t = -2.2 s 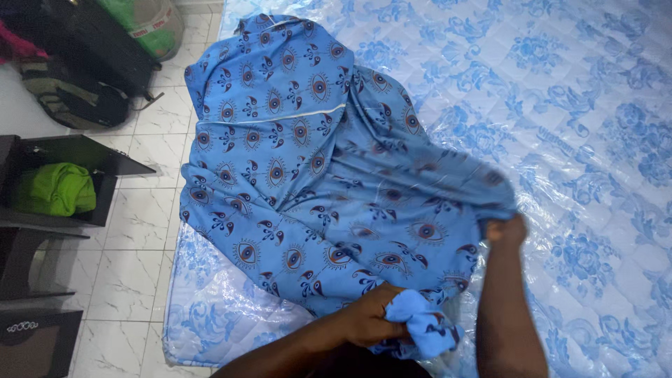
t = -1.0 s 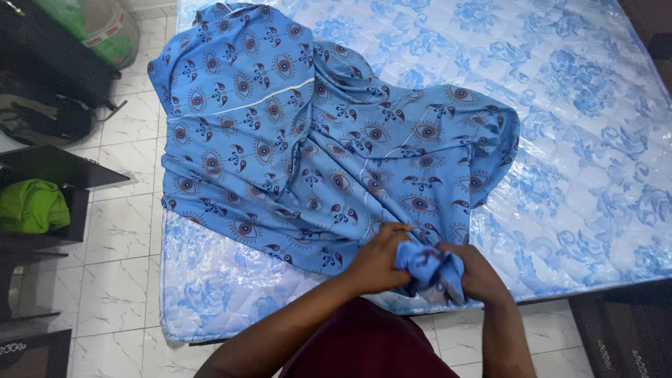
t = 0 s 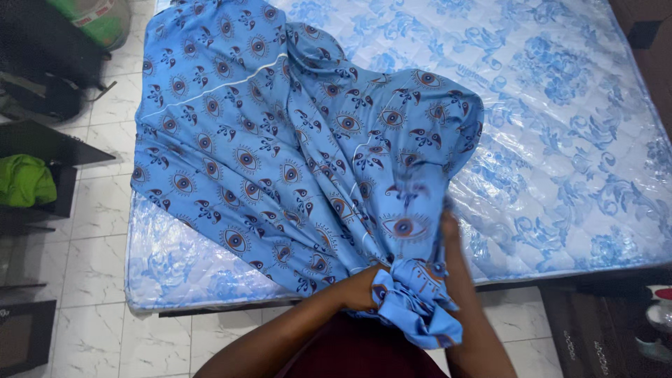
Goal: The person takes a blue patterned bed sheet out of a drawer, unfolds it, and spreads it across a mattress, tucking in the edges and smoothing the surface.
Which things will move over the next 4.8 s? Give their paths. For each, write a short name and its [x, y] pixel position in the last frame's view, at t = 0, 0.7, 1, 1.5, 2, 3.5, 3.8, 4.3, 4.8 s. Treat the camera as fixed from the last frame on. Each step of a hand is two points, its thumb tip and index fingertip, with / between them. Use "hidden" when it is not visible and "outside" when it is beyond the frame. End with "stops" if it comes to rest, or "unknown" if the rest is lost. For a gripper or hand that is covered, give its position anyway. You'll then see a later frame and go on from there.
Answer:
blue eye-patterned bed sheet: [304, 152] [324, 151] [324, 152] [320, 170] [323, 167] [297, 170] [300, 163] [310, 168] [320, 169]
left hand: [398, 311]/[412, 298] [407, 256]/[412, 246] [393, 253]/[400, 237] [300, 258]/[271, 258] [285, 266]/[271, 257] [253, 251]/[252, 246] [271, 287]/[268, 264] [326, 277]/[313, 250] [354, 282]/[347, 260]
right hand: [442, 222]/[441, 221] [479, 224]/[494, 194] [410, 261]/[409, 236] [445, 296]/[437, 276] [522, 286]/[549, 275] [321, 309]/[322, 299] [325, 297]/[331, 273] [356, 308]/[352, 294] [455, 290]/[459, 274]

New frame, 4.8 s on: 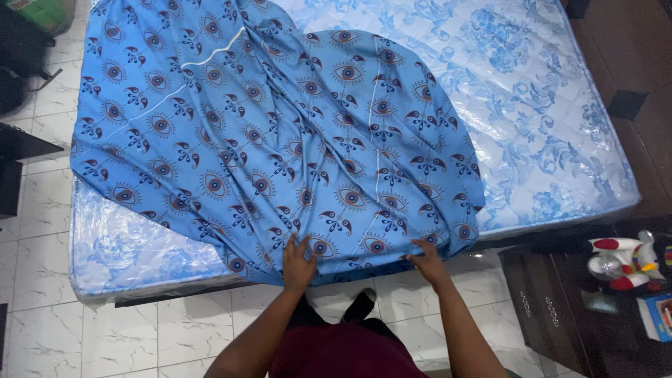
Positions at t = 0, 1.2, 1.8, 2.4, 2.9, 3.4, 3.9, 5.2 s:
blue eye-patterned bed sheet: [273, 147] [285, 128] [285, 134] [279, 127] [286, 130] [325, 124] [365, 126] [373, 132]
left hand: [313, 256]/[304, 236] [394, 187]/[413, 194] [450, 199]/[439, 188] [452, 192]/[458, 186] [456, 192]/[451, 177] [470, 185]/[465, 173] [520, 172]/[514, 168] [479, 207]/[474, 184]
right hand: [407, 257]/[411, 242] [457, 208]/[460, 195] [463, 192]/[454, 185] [455, 147]/[435, 159] [473, 115]/[465, 112] [565, 79]/[560, 73] [645, 29]/[633, 33] [545, 174]/[585, 151]

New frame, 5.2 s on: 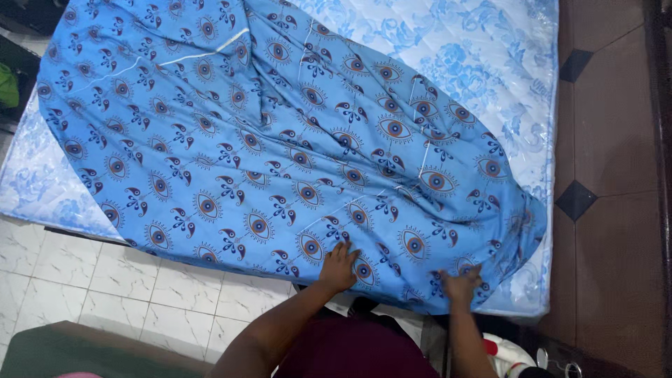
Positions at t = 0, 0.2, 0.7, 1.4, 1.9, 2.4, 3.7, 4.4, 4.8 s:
blue eye-patterned bed sheet: [284, 158] [281, 159] [303, 159] [328, 73] stops
left hand: [352, 274]/[358, 248] [350, 279]/[355, 254] [338, 269]/[339, 253] [289, 280]/[307, 274] [166, 313]/[197, 301] [25, 333]/[66, 310] outside outside outside
right hand: [440, 265]/[487, 258] [463, 273]/[480, 266] [485, 254]/[512, 243] [359, 262]/[365, 236] [245, 272]/[257, 239] [103, 270]/[122, 237] outside outside outside

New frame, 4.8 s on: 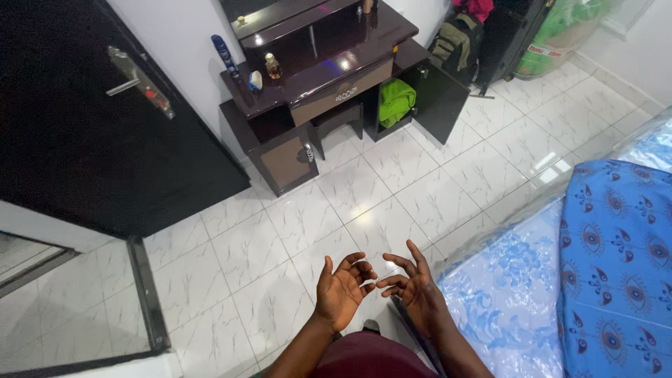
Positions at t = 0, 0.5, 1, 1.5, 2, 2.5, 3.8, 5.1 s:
blue eye-patterned bed sheet: [620, 273] [620, 273] [620, 273] [620, 273] [620, 273] outside outside outside
left hand: [325, 256]/[364, 258] [343, 161]/[375, 173] [380, 112]/[402, 133] [462, 143]/[472, 169] [525, 193]/[525, 217] [548, 196]/[539, 221] [601, 233]/[580, 260] [536, 184]/[536, 189]
right hand: [425, 277]/[407, 242] [424, 185]/[419, 171] [441, 150]/[446, 147] [504, 209]/[510, 209] [555, 298]/[540, 302] [576, 302]/[565, 289] [464, 223]/[481, 230] [525, 226]/[518, 232]

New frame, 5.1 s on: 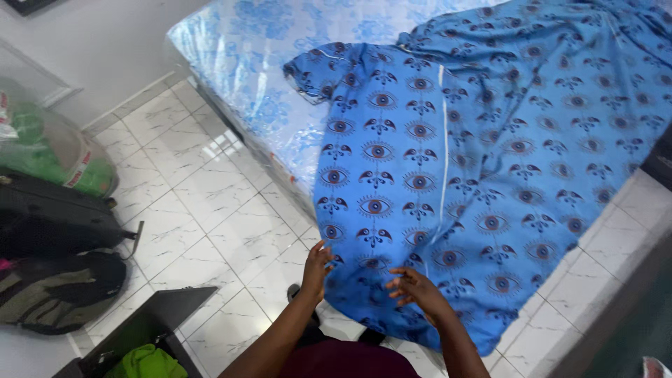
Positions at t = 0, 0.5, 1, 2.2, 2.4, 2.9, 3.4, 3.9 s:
blue eye-patterned bed sheet: [488, 168] [488, 168] [488, 168] [488, 168] [488, 168] [488, 168] [400, 11] [396, 18]
left hand: [327, 251]/[324, 243] [254, 214]/[274, 212] [240, 181]/[257, 181] [268, 79]/[278, 83] [269, 68]/[279, 73] [268, 39]/[279, 50] outside outside
right hand: [396, 281]/[391, 276] [340, 217]/[333, 210] [311, 177]/[308, 174] [293, 73]/[294, 77] [299, 75]/[303, 80] [301, 50]/[312, 54] [268, 10]/[272, 13] [289, 71]/[313, 59]

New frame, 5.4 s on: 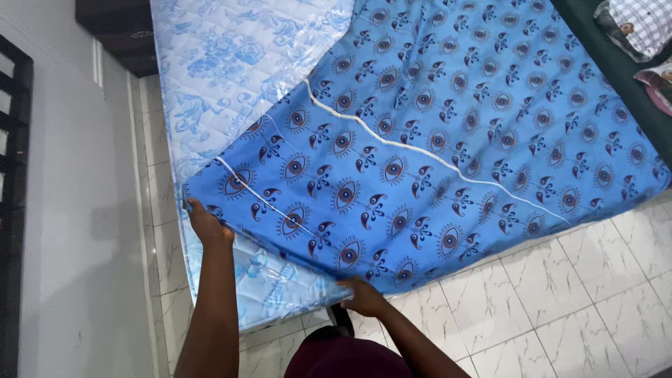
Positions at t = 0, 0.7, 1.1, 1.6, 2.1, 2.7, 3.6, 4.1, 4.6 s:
blue eye-patterned bed sheet: [441, 136] [406, 131] [422, 141] [430, 147] [393, 118] [396, 119] [386, 123] [395, 112] [390, 105]
left hand: [190, 199]/[200, 192] [224, 213]/[230, 209] [288, 246]/[286, 249] [288, 215]/[294, 220] [251, 150]/[240, 142] [236, 122]/[229, 101] [258, 164]/[238, 144] [270, 183]/[277, 167] [262, 129]/[249, 114]
right hand: [339, 307]/[336, 284] [310, 298]/[311, 270] [314, 289]/[312, 266] [315, 267]/[327, 251] [267, 250]/[274, 232] [299, 228]/[311, 220] [300, 242]/[312, 237] [289, 227]/[305, 217] [284, 223]/[296, 210]

